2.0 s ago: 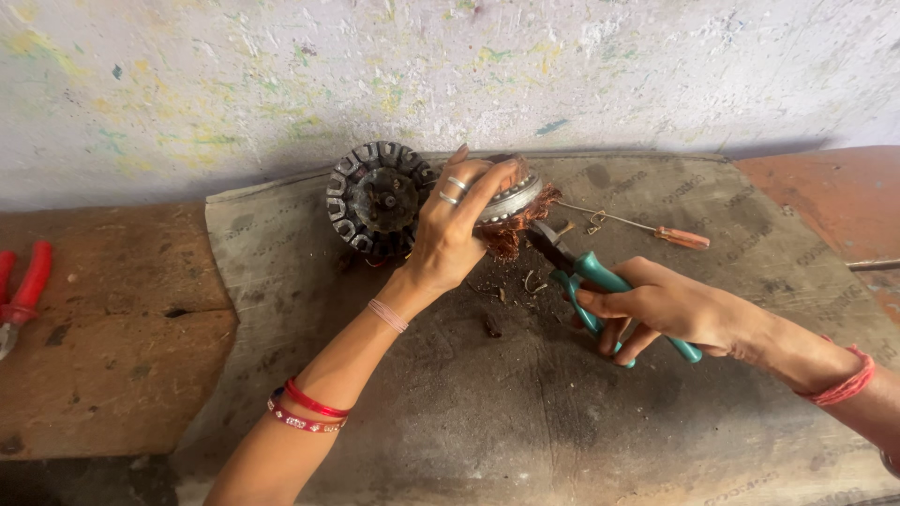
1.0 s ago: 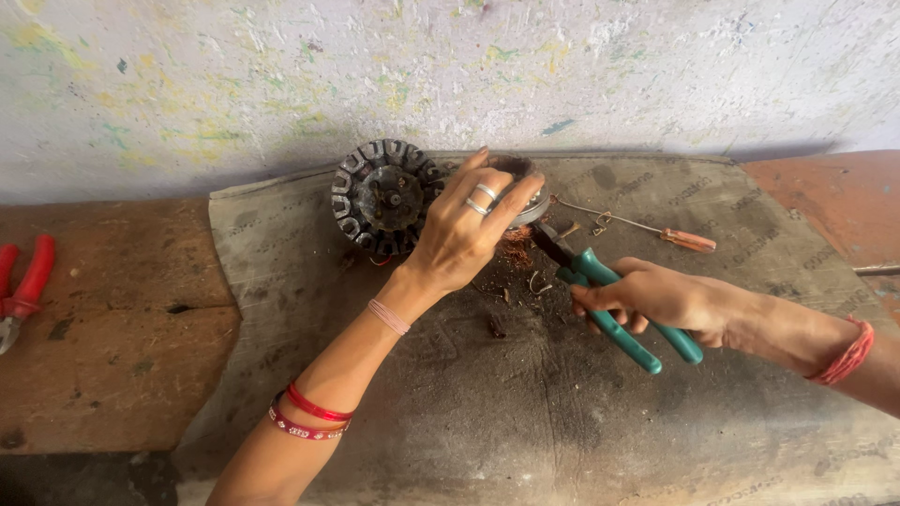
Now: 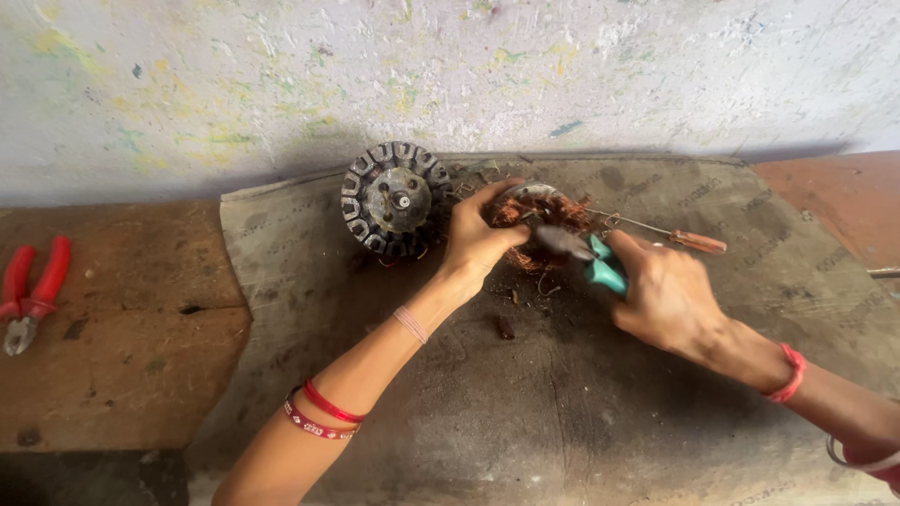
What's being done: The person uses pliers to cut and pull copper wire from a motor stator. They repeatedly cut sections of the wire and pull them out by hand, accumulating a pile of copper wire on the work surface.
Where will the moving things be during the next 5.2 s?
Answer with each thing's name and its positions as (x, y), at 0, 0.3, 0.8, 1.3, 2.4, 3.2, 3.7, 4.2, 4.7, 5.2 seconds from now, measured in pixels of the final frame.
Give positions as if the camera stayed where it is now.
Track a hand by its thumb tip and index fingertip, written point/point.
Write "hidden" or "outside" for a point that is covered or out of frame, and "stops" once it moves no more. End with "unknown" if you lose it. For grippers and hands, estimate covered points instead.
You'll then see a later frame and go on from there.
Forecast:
small motor stator with copper windings: (532, 218) (535, 218) (532, 216) (516, 207) (534, 212) (532, 215) (531, 218) (538, 218) stops
teal-handled cutting pliers: (599, 261) (614, 270) (617, 280) stops
left hand: (536, 238)/(527, 186) (524, 226)/(523, 175) (523, 220)/(525, 198) (517, 214)/(514, 192) (534, 215)/(528, 201) (525, 221)/(524, 195) (528, 218)/(520, 203) (533, 216)/(532, 198) (532, 206)/(530, 201) (517, 204)/(522, 188)
right hand: (615, 284)/(613, 261) (608, 288)/(621, 254) (533, 226)/(549, 165) (533, 187)/(540, 145) (552, 183)/(560, 146) (546, 194)/(549, 167) (536, 202)/(542, 162) (580, 153)/(568, 140) (553, 199)/(549, 160) (560, 191)/(561, 157)

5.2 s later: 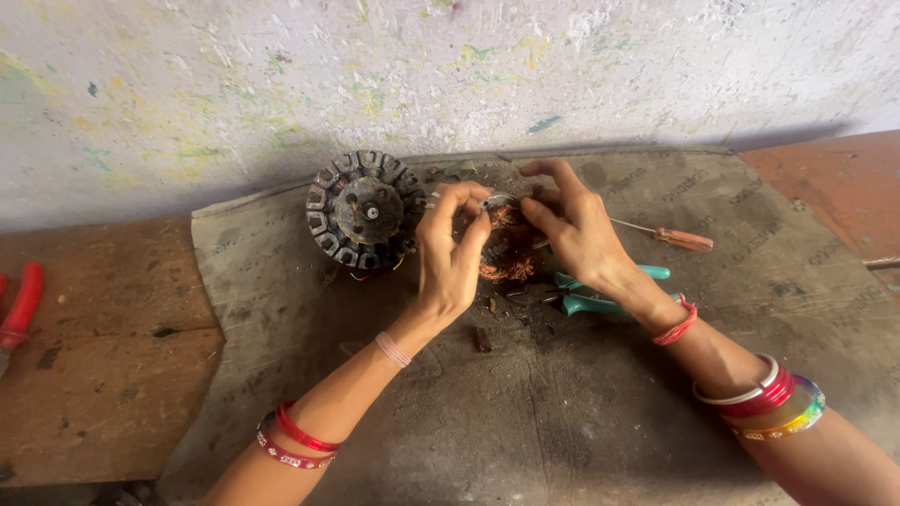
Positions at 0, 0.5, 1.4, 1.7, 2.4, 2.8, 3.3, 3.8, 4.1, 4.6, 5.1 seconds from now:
small motor stator with copper windings: (506, 232) (503, 234) (503, 234) (505, 232) (486, 208) (485, 207) (485, 208) stops
orange-handled screwdriver: (641, 228) (641, 228) (641, 228) (641, 228) (625, 226) (604, 232) (565, 242) (568, 250) (559, 260) (533, 253) (554, 240)
left hand: (482, 218)/(487, 201) (486, 227)/(476, 197) (496, 242)/(484, 185) (506, 258)/(494, 187) (484, 222)/(470, 179) (471, 231)/(478, 170) (471, 232)/(480, 173) (470, 233)/(479, 173) (471, 235)/(479, 174) stops
right hand: (527, 202)/(527, 167) (522, 213)/(519, 166) (548, 184)/(538, 165) (554, 184)/(549, 176) (638, 236)/(650, 232) (629, 195)/(617, 205) (594, 259)/(588, 239) (594, 268)/(592, 257) (581, 283)/(574, 270) (563, 303)/(548, 258) (587, 258)/(572, 235)

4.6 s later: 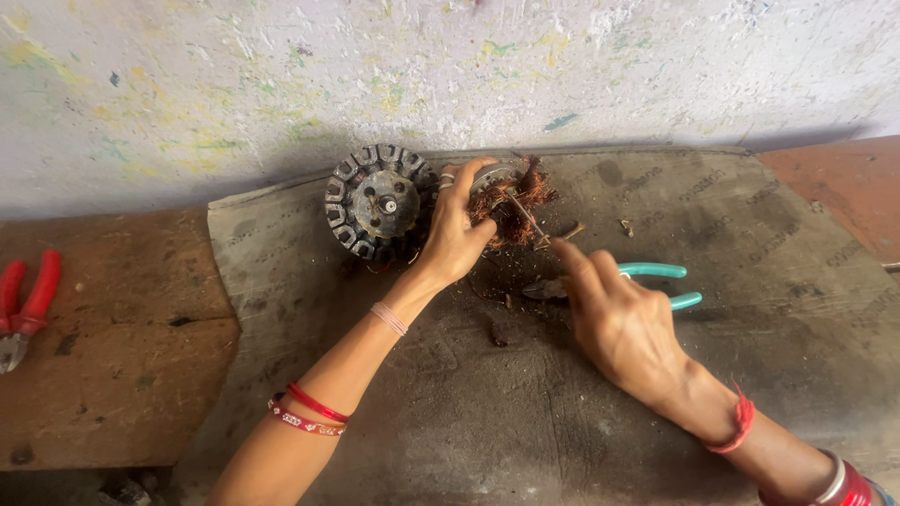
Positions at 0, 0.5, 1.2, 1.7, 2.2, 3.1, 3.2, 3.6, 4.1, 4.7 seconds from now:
small motor stator with copper windings: (505, 201) (504, 204) (525, 214) stops
orange-handled screwdriver: (548, 239) (570, 227) (540, 243) (541, 251) (553, 246) (560, 252) (560, 253) (562, 244) (676, 233) (622, 237)
left hand: (488, 229)/(495, 165) (485, 232)/(500, 168) (523, 246)/(521, 185) (493, 233)/(492, 165) (517, 224)/(472, 160) (504, 235)/(504, 178) (502, 236)/(502, 178) (499, 235)/(502, 183) (502, 226)/(493, 184) (509, 236)/(503, 186)
right hand: (576, 291)/(562, 246) (600, 247)/(586, 225) (546, 285)/(547, 253) (557, 263)/(561, 277) (568, 250)/(561, 277) (580, 259)/(582, 286) (584, 258)/(588, 285) (578, 254)/(584, 283) (696, 252)/(699, 260) (665, 302)/(605, 248)

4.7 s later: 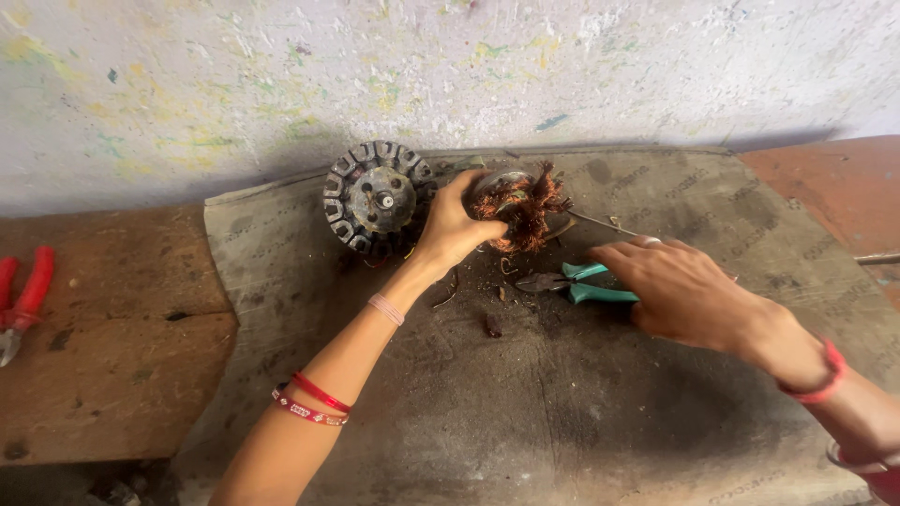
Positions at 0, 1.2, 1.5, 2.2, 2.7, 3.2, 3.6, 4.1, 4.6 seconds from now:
small motor stator with copper windings: (512, 205) (484, 180) (491, 186) (493, 187) (487, 180) (495, 189) stops
teal-handled cutting pliers: (599, 281) (580, 251) (570, 249) (572, 250) (577, 247) (571, 252) (575, 252) (572, 260) (564, 267)
left hand: (500, 232)/(495, 184) (488, 200)/(467, 144) (483, 211)/(481, 147) (489, 212)/(482, 148) (499, 201)/(479, 143) (496, 208)/(485, 147) (484, 214)/(481, 148) (464, 203)/(494, 156) (465, 193)/(497, 154)
right hand: (651, 296)/(594, 244) (576, 250)/(586, 280) (566, 254)/(577, 280) (562, 257)/(575, 280) (566, 254)/(575, 273) (557, 265)/(571, 284) (567, 260)/(561, 260) (558, 263)/(570, 282) (552, 277)/(555, 269)

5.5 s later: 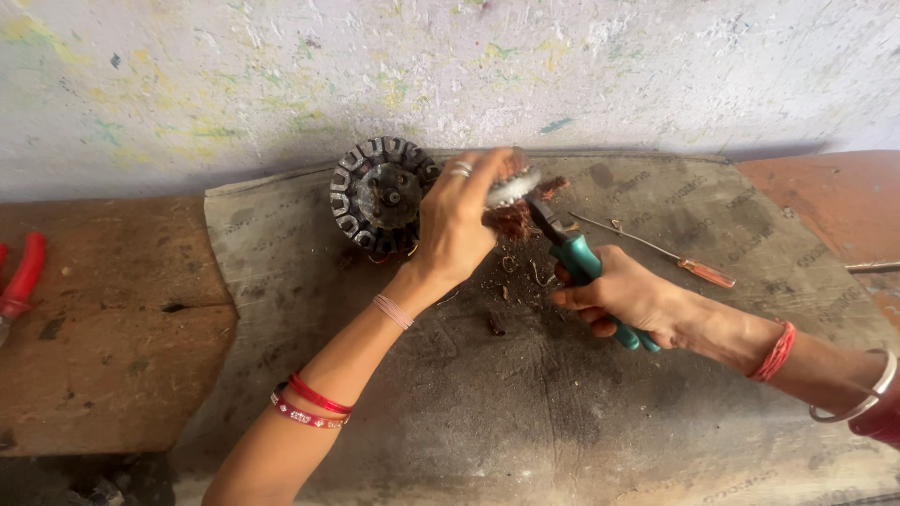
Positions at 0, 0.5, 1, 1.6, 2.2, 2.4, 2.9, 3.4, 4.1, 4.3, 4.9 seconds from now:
teal-handled cutting pliers: (579, 261) (713, 165) (679, 220) stops
left hand: (483, 200)/(508, 157) (508, 228)/(500, 179) (509, 223)/(504, 170) (510, 221)/(508, 168) (512, 221)/(513, 167) (516, 223)/(510, 166) (514, 216)/(506, 165) (521, 223)/(516, 166) (506, 198)/(493, 163) (510, 210)/(502, 164) (513, 208)/(502, 191)
right hand: (555, 301)/(571, 292) (689, 153)/(684, 170) (584, 220)/(606, 186) (529, 196)/(519, 144) (537, 199)/(528, 136) (546, 180)/(534, 129) (549, 154)/(554, 122) (535, 175)/(549, 153) (554, 148)/(553, 125) (550, 184)/(549, 132) (531, 214)/(532, 133)

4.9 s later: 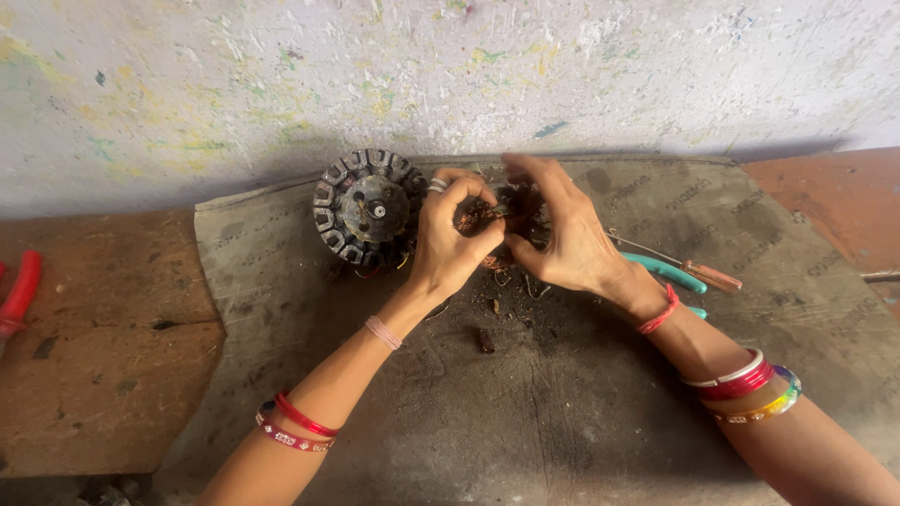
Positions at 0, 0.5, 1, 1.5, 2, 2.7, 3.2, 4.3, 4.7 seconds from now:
small motor stator with copper windings: (498, 216) (493, 218) (493, 220) (507, 224) (511, 223) (515, 226) (523, 231) (522, 233) (528, 238)
left hand: (498, 228)/(487, 211) (500, 208)/(468, 173) (496, 196)/(452, 129) (498, 213)/(444, 129) (534, 260)/(496, 170) (536, 266)/(508, 163) (544, 266)/(524, 169) (544, 260)/(520, 172) (546, 262)/(532, 194)
right hand: (516, 236)/(512, 156) (524, 220)/(525, 190) (520, 215)/(516, 170) (509, 238)/(500, 182) (517, 218)/(530, 175) (513, 230)/(518, 151) (528, 190)/(550, 133) (520, 189)/(551, 132) (532, 180)/(545, 142)

